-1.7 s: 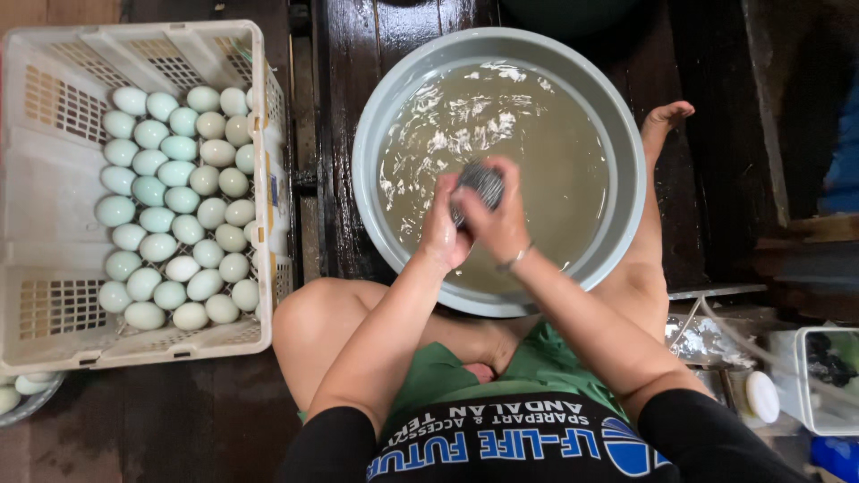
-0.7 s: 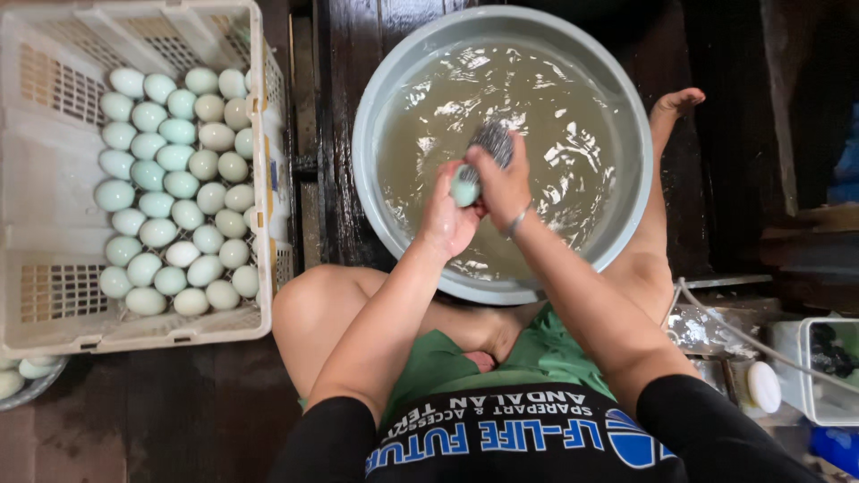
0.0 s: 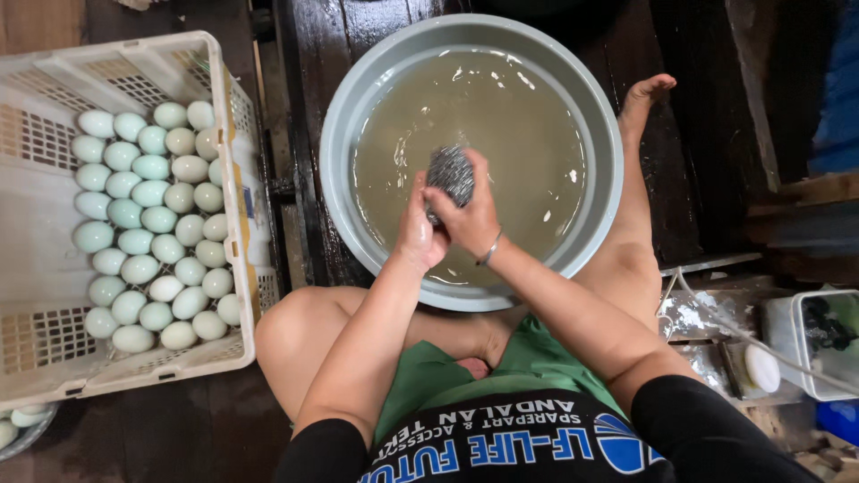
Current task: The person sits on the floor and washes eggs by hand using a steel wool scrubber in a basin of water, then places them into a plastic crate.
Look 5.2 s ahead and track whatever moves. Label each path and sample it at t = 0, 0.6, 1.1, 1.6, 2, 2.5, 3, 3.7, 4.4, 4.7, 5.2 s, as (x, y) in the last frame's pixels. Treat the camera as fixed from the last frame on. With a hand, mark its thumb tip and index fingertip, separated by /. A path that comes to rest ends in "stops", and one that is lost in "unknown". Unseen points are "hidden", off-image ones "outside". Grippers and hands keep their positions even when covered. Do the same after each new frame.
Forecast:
steel wool scrubber: (450, 174) (476, 142) (442, 167) (446, 172) (471, 159) (455, 171) (462, 171) (444, 189) (460, 166) (463, 161) (439, 199)
blue-green egg: (435, 192) (425, 188) (429, 188) (434, 188) (438, 188) (436, 200) (442, 202) (447, 206) (452, 210) (456, 211) (447, 204)
left hand: (423, 168)/(443, 175) (399, 169)/(419, 169) (415, 165)/(435, 168) (421, 168)/(434, 175) (423, 168)/(429, 175) (421, 176)/(431, 182) (436, 176)/(441, 183) (412, 173)/(431, 168) (430, 182)/(437, 168) (435, 180)/(443, 167) (411, 172)/(426, 178)
right hand: (429, 191)/(465, 149) (466, 148)/(480, 120) (422, 175)/(453, 134) (427, 187)/(453, 144) (455, 175)/(473, 151) (442, 172)/(452, 154) (449, 174)/(459, 153) (425, 204)/(441, 168) (444, 178)/(458, 144) (442, 176)/(460, 141) (420, 218)/(428, 175)

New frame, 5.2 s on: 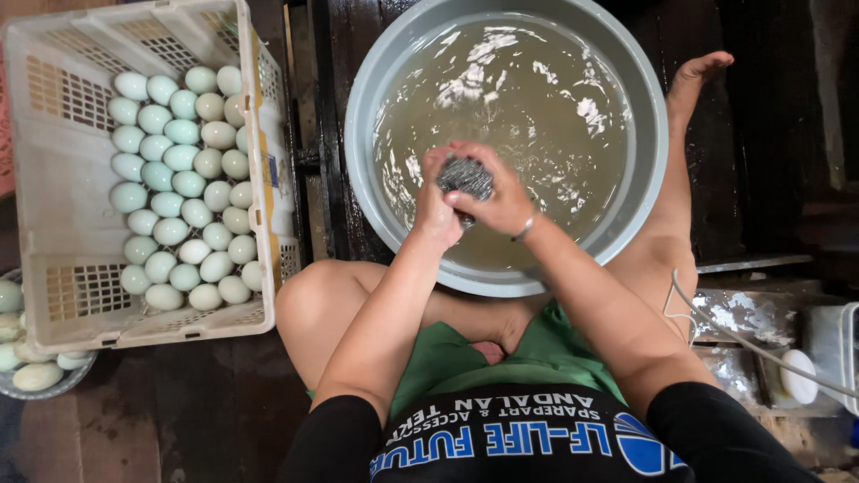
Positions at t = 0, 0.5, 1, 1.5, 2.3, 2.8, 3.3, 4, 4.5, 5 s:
steel wool scrubber: (464, 178) (489, 139) (497, 133) (480, 155) (495, 139) (498, 143) (486, 153) (496, 139) (469, 173) (494, 142)
blue-green egg: (472, 185) (464, 178) (469, 178) (457, 176) (471, 183) (452, 168) (464, 181) (470, 182) stops
left hand: (437, 149)/(452, 155) (446, 152)/(462, 160) (454, 152)/(466, 162) (441, 152)/(457, 161) (461, 158)/(471, 165) (429, 146)/(447, 153) (448, 152)/(463, 158) (449, 155)/(467, 159) (440, 147)/(463, 146) (464, 161)/(470, 165)
right hand: (443, 197)/(454, 152) (471, 148)/(489, 123) (477, 133)/(508, 113) (462, 160)/(480, 131) (475, 145)/(495, 122) (481, 146)/(498, 120) (470, 155)/(489, 130) (474, 148)/(497, 124) (447, 190)/(464, 147) (477, 150)/(496, 124)

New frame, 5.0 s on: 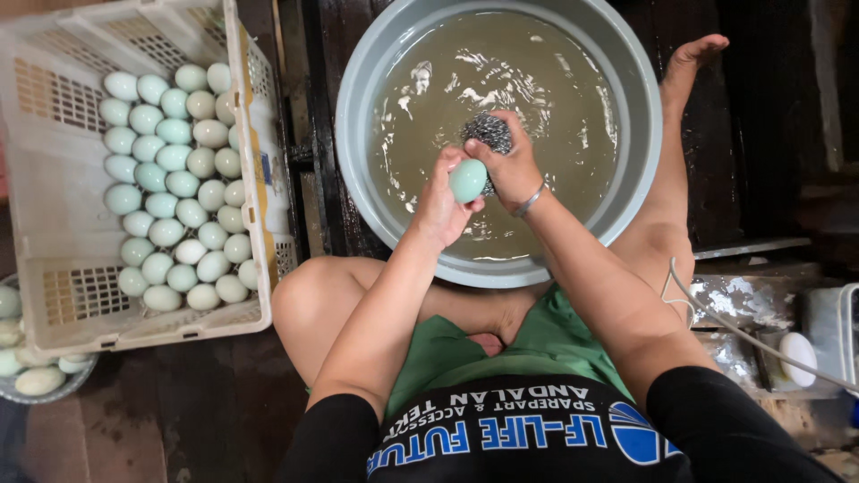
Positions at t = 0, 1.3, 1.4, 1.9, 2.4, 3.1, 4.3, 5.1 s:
steel wool scrubber: (487, 134) (504, 129) (493, 130) (490, 130) (477, 145) (498, 221) (466, 219) (492, 193)
blue-green egg: (467, 180) (458, 162) (453, 157) (448, 171) (453, 174) hidden hidden (128, 294)
left hand: (458, 154)/(463, 158) (456, 139)/(450, 140) (445, 136)/(447, 142) (446, 149)/(440, 155) (451, 150)/(459, 157) (471, 186)/(469, 163) (139, 276)/(117, 283) (463, 146)/(452, 143)
right hand: (470, 142)/(489, 115) (488, 122)/(505, 114) (490, 117)/(488, 115) (475, 132)/(495, 113) (457, 154)/(475, 125) (485, 240)/(500, 233) (457, 250)/(464, 211) (480, 213)/(482, 203)

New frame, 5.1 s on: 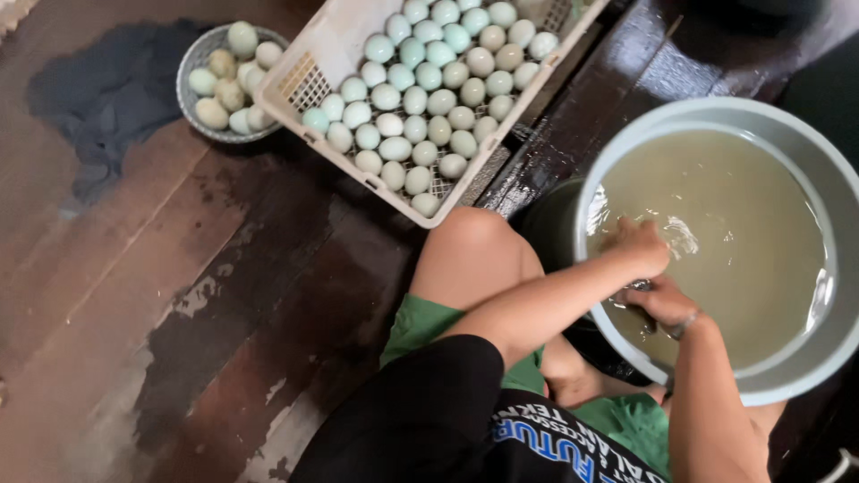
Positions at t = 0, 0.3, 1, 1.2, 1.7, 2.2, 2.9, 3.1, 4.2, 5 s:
steel wool scrubber: (639, 290) (656, 266) (687, 238) (662, 247) (689, 228) (685, 230) (663, 242) (692, 233) (658, 241) (707, 239)
pale grey-green egg: hidden hidden (644, 251) (644, 251) (644, 252) (644, 247) (645, 254) (645, 256) hidden (659, 267)
left hand: (665, 244)/(648, 231) (651, 218)/(641, 243) (656, 229)/(657, 238) (658, 212)/(652, 238) (654, 228)/(656, 239) (656, 221)/(653, 237) (652, 220)/(657, 232) (660, 229)/(658, 243) (639, 218)/(648, 230) (678, 245)/(675, 254)
right hand: (617, 296)/(621, 290) (650, 264)/(650, 232) (681, 226)/(695, 228) (652, 240)/(686, 233) (674, 219)/(691, 221) (658, 227)/(704, 221) (649, 230)/(693, 231) (671, 226)/(690, 228) (641, 232)/(685, 230) (688, 229)/(711, 231)

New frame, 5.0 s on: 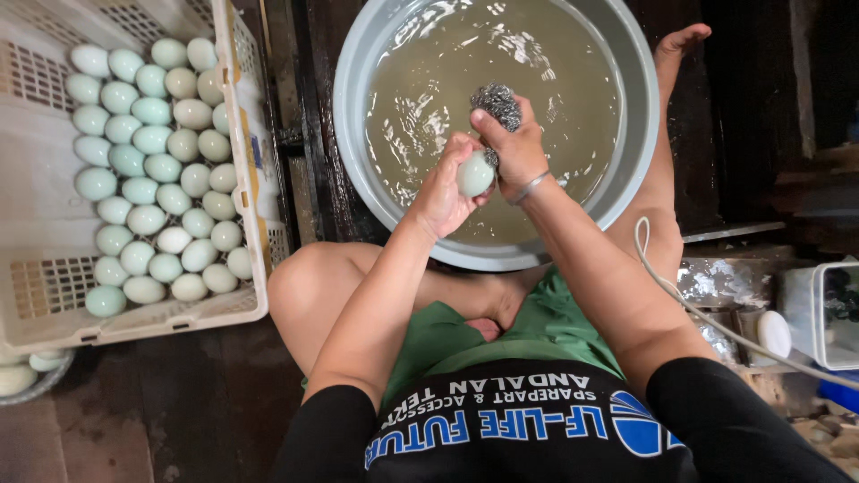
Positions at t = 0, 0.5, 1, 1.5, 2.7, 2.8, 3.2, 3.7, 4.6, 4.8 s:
steel wool scrubber: (495, 110) (502, 101) (485, 124) (479, 119) (478, 140) (488, 110) (476, 122) (484, 113) (470, 142) (466, 140)
pale grey-green egg: (475, 173) (461, 165) (462, 165) (458, 165) (457, 172) (466, 163) (455, 166) (464, 170) hidden hidden
left hand: (470, 142)/(478, 150) (440, 134)/(468, 146) (449, 138)/(464, 141) (439, 137)/(452, 144) (442, 128)/(459, 138) (446, 135)/(464, 141) (438, 135)/(458, 142) (454, 139)/(466, 148) (442, 135)/(457, 141) (436, 135)/(451, 138)
right hand: (472, 116)/(495, 99) (480, 115)/(510, 86) (465, 126)/(487, 107) (460, 128)/(484, 105) (462, 134)/(484, 118) (468, 110)/(488, 98) (456, 133)/(485, 106) (466, 121)/(492, 96) (453, 139)/(480, 114) (447, 150)/(481, 116)

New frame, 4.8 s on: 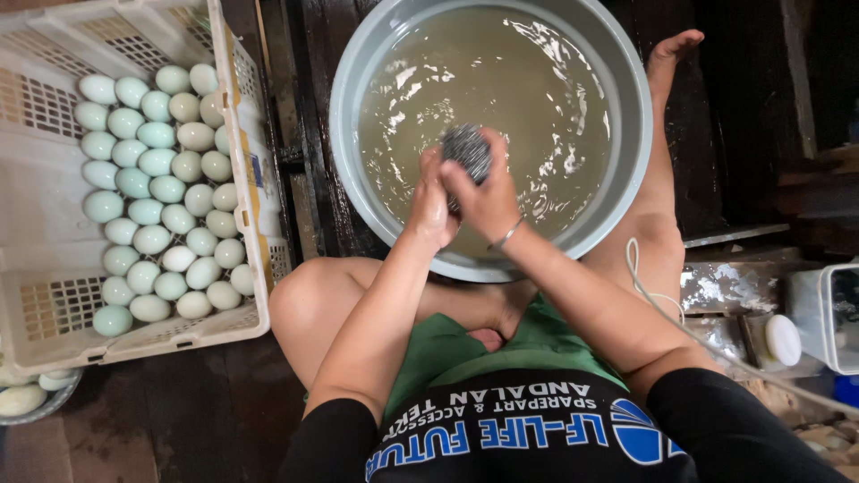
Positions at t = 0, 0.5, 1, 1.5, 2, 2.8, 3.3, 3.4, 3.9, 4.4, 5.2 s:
steel wool scrubber: (466, 154) (497, 140) (481, 141) (480, 139) (503, 131) (484, 134) (505, 132) (468, 163) (487, 119) (475, 134) (505, 139)
pale grey-green egg: hidden (452, 167) (460, 180) (461, 181) (448, 167) (460, 182) (448, 167) (452, 169) (471, 181) (461, 185) (452, 169)
left hand: (436, 150)/(451, 152) (434, 141)/(448, 146) (441, 152)/(452, 157) (447, 154)/(455, 160) (432, 144)/(457, 162) (452, 155)/(461, 165) (430, 144)/(454, 150) (441, 141)/(466, 152) (455, 152)/(475, 160) (442, 150)/(463, 149) (433, 147)/(462, 151)
right hand: (447, 164)/(480, 130) (484, 155)/(503, 129) (456, 147)/(479, 126) (463, 144)/(483, 123) (480, 133)/(497, 123) (464, 141)/(491, 120) (490, 134)/(512, 120) (448, 167)/(476, 127) (470, 125)/(490, 117) (453, 145)/(484, 118) (487, 150)/(507, 130)

